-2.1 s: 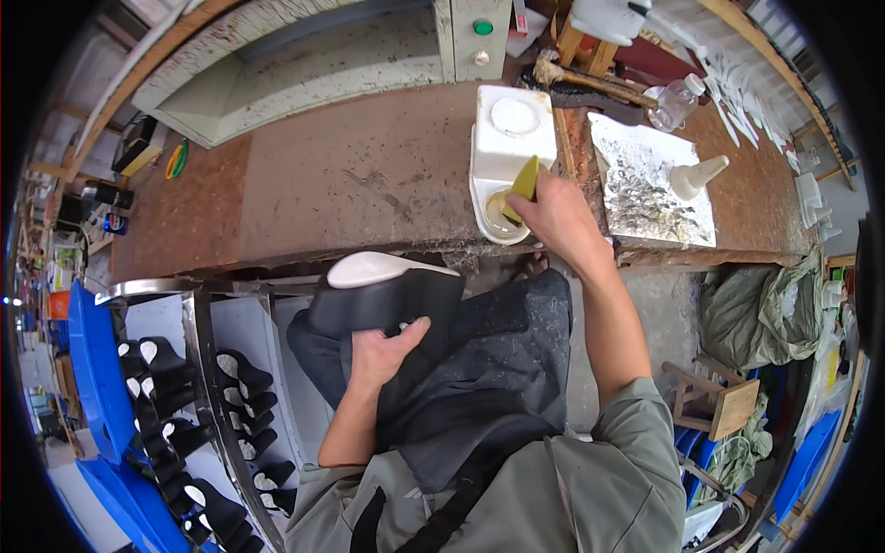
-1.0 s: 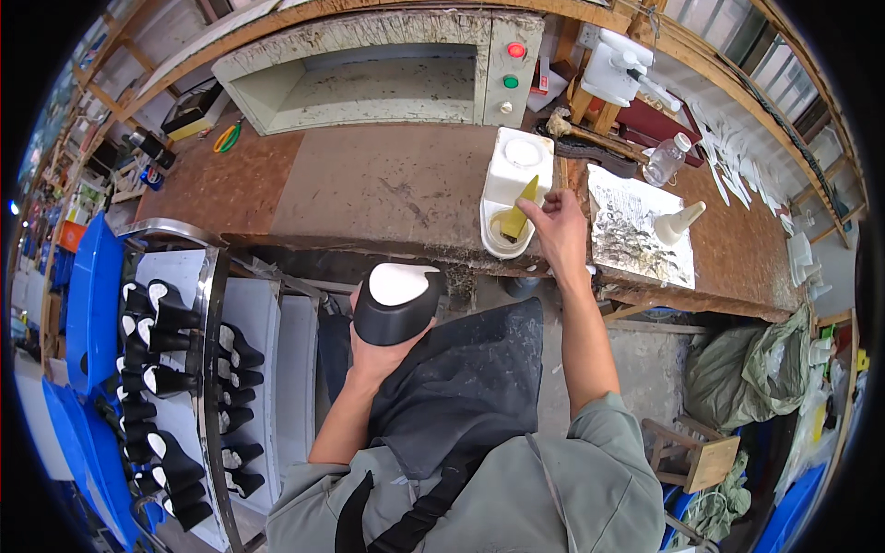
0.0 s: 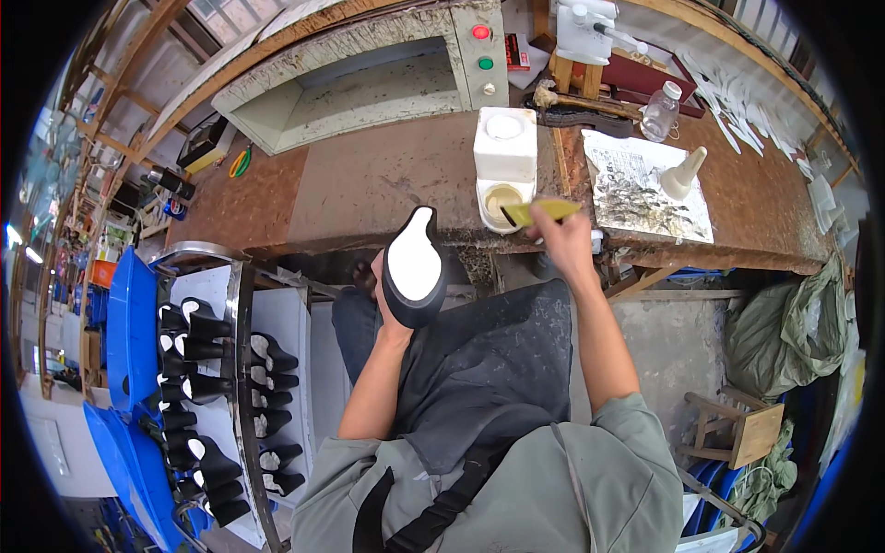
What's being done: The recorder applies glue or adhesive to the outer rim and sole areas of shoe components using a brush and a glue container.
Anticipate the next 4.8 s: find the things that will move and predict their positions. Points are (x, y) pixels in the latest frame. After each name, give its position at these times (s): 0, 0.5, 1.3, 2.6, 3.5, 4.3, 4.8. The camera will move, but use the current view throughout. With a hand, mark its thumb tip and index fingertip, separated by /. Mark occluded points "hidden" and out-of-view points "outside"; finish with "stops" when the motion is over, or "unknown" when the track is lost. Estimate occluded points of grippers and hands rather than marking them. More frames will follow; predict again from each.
yellow glue brush: (541, 212) (528, 212) (527, 216) (470, 237) (453, 329) (445, 369) (440, 386)
black and white wedge sole: (413, 267) (429, 280) (440, 287) (432, 331) (403, 308) (423, 330) (440, 361)
left hand: (431, 271)/(403, 244) (433, 283)/(404, 249) (445, 293)/(413, 257) (424, 336)/(396, 315) (398, 310)/(369, 292) (423, 320)/(396, 275) (440, 355)/(441, 296)
right hand: (532, 216)/(529, 208) (524, 211)/(528, 207) (518, 217)/(520, 213) (467, 239)/(479, 228) (447, 341)/(450, 317) (447, 383)/(449, 358) (446, 401)/(447, 377)

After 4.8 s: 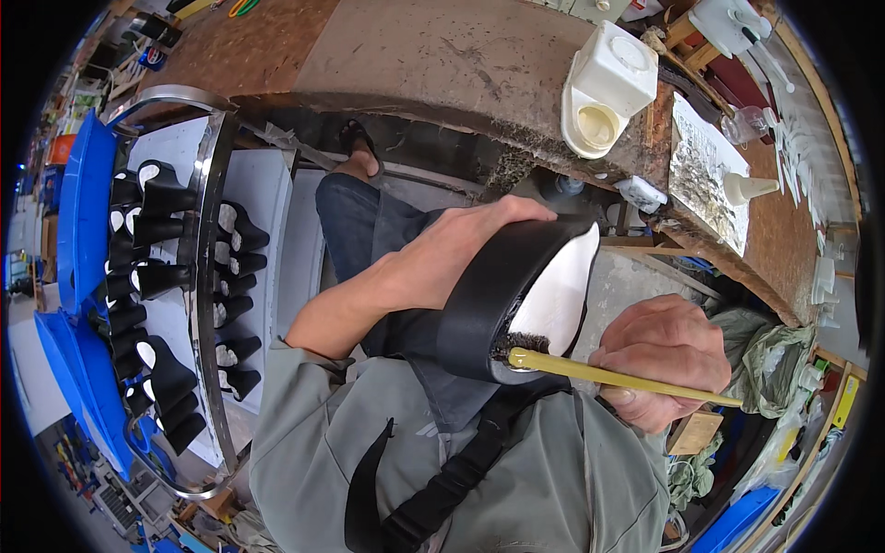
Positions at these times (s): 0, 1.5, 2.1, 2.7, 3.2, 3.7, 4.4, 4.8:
yellow glue brush: (615, 377) (704, 217) (615, 150) (637, 130) (668, 186) (678, 251) (678, 248) (647, 370)
black and white wedge sole: (523, 297) (520, 153) (485, 118) (530, 156) (560, 176) (581, 190) (541, 136) (503, 127)
left hand: (519, 288)/(547, 215) (496, 241)/(522, 140) (451, 149)/(486, 145) (500, 237)/(505, 217) (511, 269)/(516, 241) (527, 272)/(536, 241) (491, 238)/(465, 113) (447, 174)/(445, 93)
right hand: (598, 388)/(610, 358) (709, 224)/(703, 205) (605, 145)/(607, 140) (627, 134)/(631, 119) (650, 200)/(659, 169) (660, 267)/(668, 231) (665, 262)/(679, 228) (656, 417)/(635, 405)

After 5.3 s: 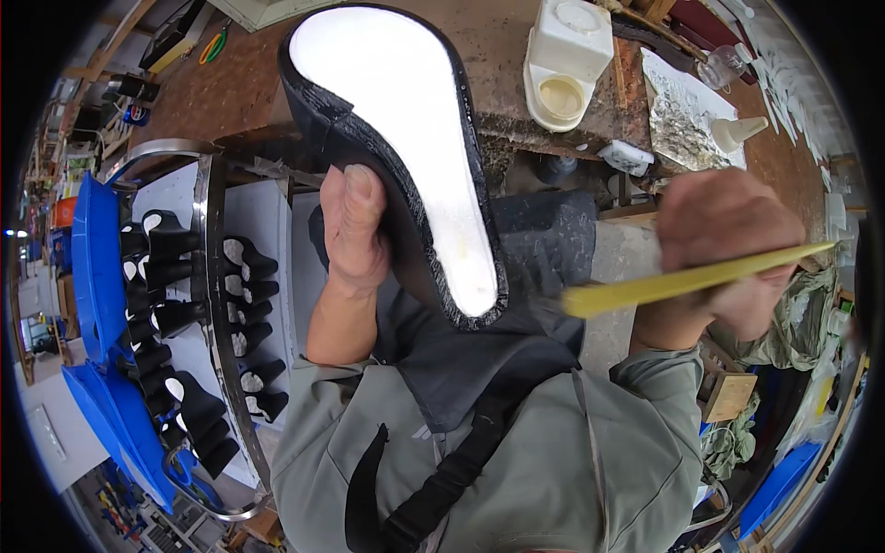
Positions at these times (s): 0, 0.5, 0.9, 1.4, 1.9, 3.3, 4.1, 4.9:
yellow glue brush: (691, 279) (614, 45) (551, 167) (482, 171) (565, 173) (565, 138) (586, 118) (606, 119)
black and white wedge sole: (401, 155) (441, 201) (409, 113) (417, 50) outside outside stops
black and white wedge sole: (167, 235) (167, 235) (167, 235) (167, 235) (167, 235) (188, 220) (463, 189) (472, 185)
left hand: (332, 176)/(393, 118) (433, 271)/(442, 173) (373, 114)/(434, 95) (437, 78)/(410, 61) outside (202, 222)/(185, 208) (478, 183)/(446, 144) (473, 184)/(442, 144)
right hand: (724, 313)/(693, 271) (579, 63)/(545, 23) (540, 149)/(525, 151) (453, 159)/(448, 160) (560, 151)/(557, 150) (564, 136)/(557, 132) (579, 116)/(580, 111) (601, 114)/(599, 118)

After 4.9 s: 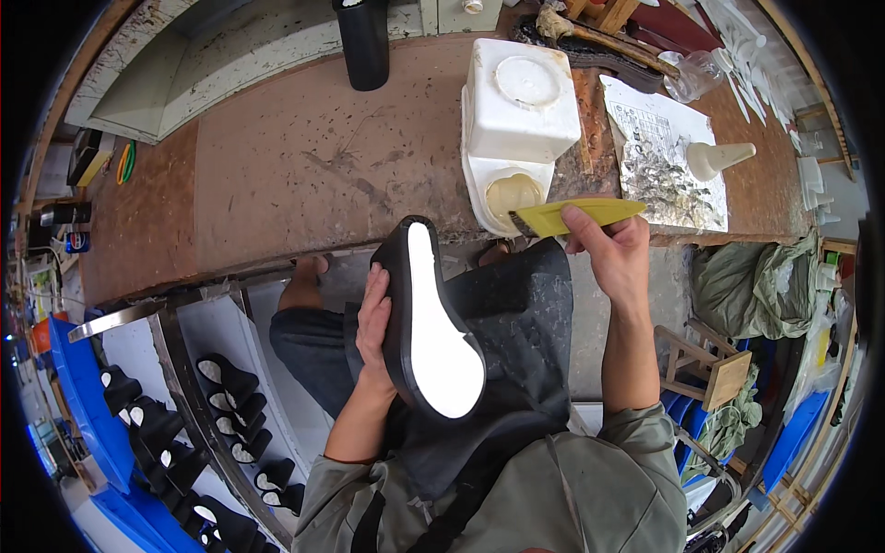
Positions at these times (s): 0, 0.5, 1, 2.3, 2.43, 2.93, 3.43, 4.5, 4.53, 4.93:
yellow glue brush: (575, 216) (567, 350) (564, 474) (527, 542) (528, 548) outside outside (536, 505) (536, 506) (545, 533)
black and white wedge sole: (430, 321) (438, 378) (431, 427) (437, 440) (444, 440) (462, 461) (453, 455) (425, 415) (423, 417) (447, 422)
left hand: (431, 310)/(387, 299) (430, 350)/(392, 352) (408, 430)/(400, 436) (423, 404)/(385, 390) (431, 408)/(397, 384) (457, 450)/(456, 399) (466, 464)/(471, 402) (402, 466)/(417, 380) (404, 470)/(420, 386) (420, 479)/(433, 438)
right hand: (569, 212)/(566, 213) (562, 354)/(564, 326) (546, 481)/(560, 459) (515, 543)/(519, 537) (515, 548)/(518, 543) outside outside (529, 510)/(536, 488) (528, 512)/(536, 493) (530, 536)/(540, 525)

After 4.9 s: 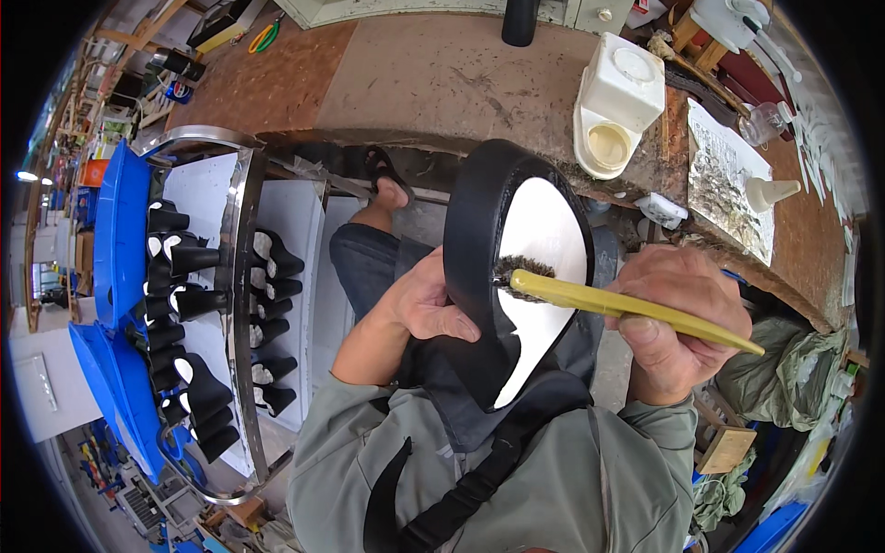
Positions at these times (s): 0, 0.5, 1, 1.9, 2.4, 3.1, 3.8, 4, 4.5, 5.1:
yellow glue brush: (631, 308) (633, 336) (613, 375) (586, 459) (688, 430) (667, 420) (643, 243) (524, 241) (542, 216) (563, 209)
black and white wedge sole: (519, 271) (525, 268) (503, 244) (439, 198) (459, 195) (461, 187) (469, 163) (475, 140) outside (446, 1)
left hand: (474, 317)/(494, 296) (476, 322)/(515, 267) (463, 296)/(507, 240) (386, 258)/(423, 136) (389, 203)/(433, 139) (414, 200)/(448, 137) (430, 171)/(481, 143) (435, 124)/(492, 120) (474, 23)/(447, 13) (223, 187)/(202, 197)
right hand: (611, 321)/(629, 285) (612, 347)/(635, 318) (600, 382)/(617, 358) (604, 443)/(596, 433) (660, 423)/(653, 419) (649, 401)/(650, 388) (626, 235)/(614, 221) (513, 215)/(505, 236) (520, 199)/(515, 194) (564, 189)/(555, 201)

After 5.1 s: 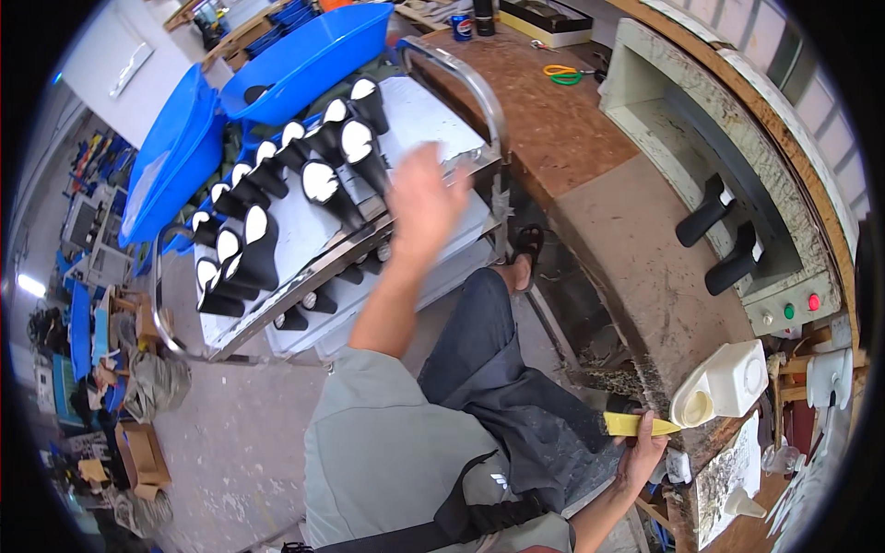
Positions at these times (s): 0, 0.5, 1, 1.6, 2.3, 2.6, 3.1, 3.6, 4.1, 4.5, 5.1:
yellow glue brush: (639, 424) (625, 432) (664, 435) (692, 436) (708, 458) (697, 436) (693, 447) (707, 475) (680, 506) (652, 521) (628, 535)
black and white wedge sole: (364, 155) (357, 155) (579, 231) (605, 373) (606, 416) (600, 399) (598, 406) (584, 434) (573, 437) (608, 438) (612, 446)
left hand: (473, 171)/(448, 154) (374, 134)/(365, 146) (580, 256)/(596, 233) (622, 400)/(645, 368) (610, 416)/(631, 381) (606, 406)/(626, 369) (603, 404)/(627, 371) (581, 432)/(614, 401) (573, 420)/(597, 384) (607, 419)/(634, 399) (619, 426)/(639, 405)
right hand: (652, 415)/(639, 415) (641, 422)/(627, 420) (672, 434)/(668, 426) (690, 430)/(694, 426) (712, 451)/(711, 446) (698, 429)/(699, 426) (695, 443)/(690, 443) (704, 471)/(712, 463) (671, 500)/(684, 493) (639, 515)/(657, 506) (611, 530)/(634, 521)

